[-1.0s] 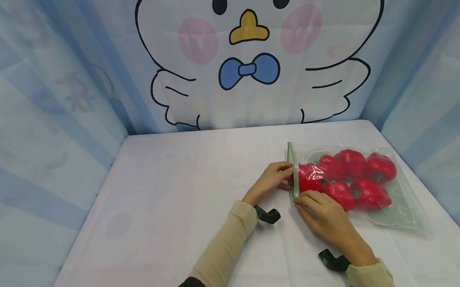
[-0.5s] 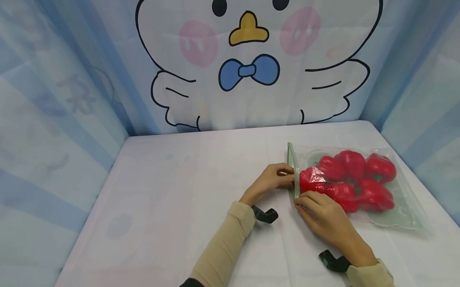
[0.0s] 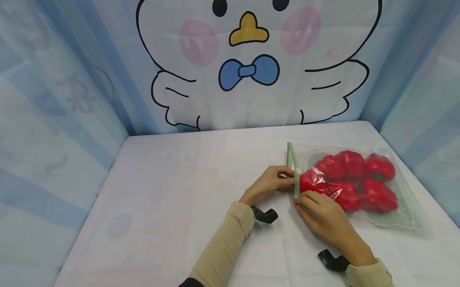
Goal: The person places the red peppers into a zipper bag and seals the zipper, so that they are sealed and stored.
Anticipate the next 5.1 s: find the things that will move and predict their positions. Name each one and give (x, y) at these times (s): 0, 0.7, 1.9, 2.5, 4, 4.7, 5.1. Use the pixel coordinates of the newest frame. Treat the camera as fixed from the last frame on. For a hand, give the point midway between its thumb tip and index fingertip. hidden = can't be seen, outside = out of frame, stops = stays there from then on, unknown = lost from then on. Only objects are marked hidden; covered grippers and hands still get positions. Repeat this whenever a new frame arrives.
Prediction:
red bell pepper: (313, 183) (322, 189) (336, 197) (338, 198) (328, 193) stops
left hand: (298, 179) (301, 184) (307, 190) (305, 192) (296, 185) (292, 186) (291, 186)
right hand: (295, 206) (295, 205) (295, 206) (294, 206) (314, 187) (353, 177) (374, 179)

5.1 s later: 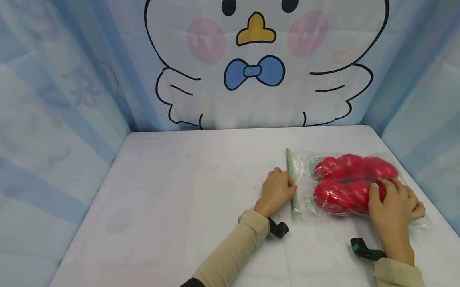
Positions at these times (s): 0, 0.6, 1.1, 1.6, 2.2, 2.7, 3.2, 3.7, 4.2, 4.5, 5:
left hand: (294, 188) (292, 190) (295, 197) (299, 190) (299, 185) (292, 192) (298, 204) (298, 201) (295, 197) (294, 195) (295, 185)
right hand: (376, 182) (371, 183) (346, 183) (315, 196) (305, 203) (305, 204) (307, 204) (304, 208) (304, 210) stops

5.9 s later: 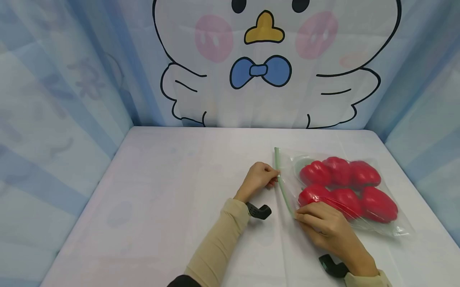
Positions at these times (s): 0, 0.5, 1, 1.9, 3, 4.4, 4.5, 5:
clear zipper bag of red peppers: (339, 191) (322, 184) (308, 179) (305, 168) (296, 165) (259, 178) (258, 177) (249, 180)
red bell pepper: (316, 199) (306, 198) (299, 197) (310, 187) (318, 181) (255, 194) (249, 191) (237, 195)
left hand: (280, 175) (262, 166) (244, 158) (242, 169) (240, 148) (204, 139) (202, 138) (200, 141)
right hand: (296, 222) (292, 225) (293, 225) (327, 197) (348, 196) (249, 223) (246, 217) (285, 183)

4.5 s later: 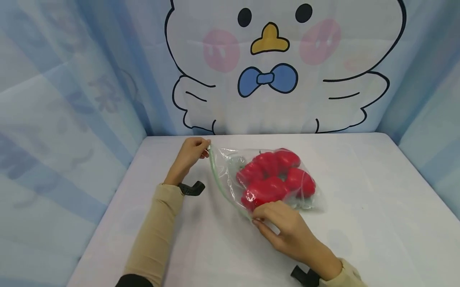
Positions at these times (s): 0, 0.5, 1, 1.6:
red bell pepper: (258, 196) (247, 200) (245, 200) (252, 194)
left hand: (212, 145) (210, 148) (216, 179) (240, 178)
right hand: (256, 221) (294, 188) (307, 178) (312, 179)

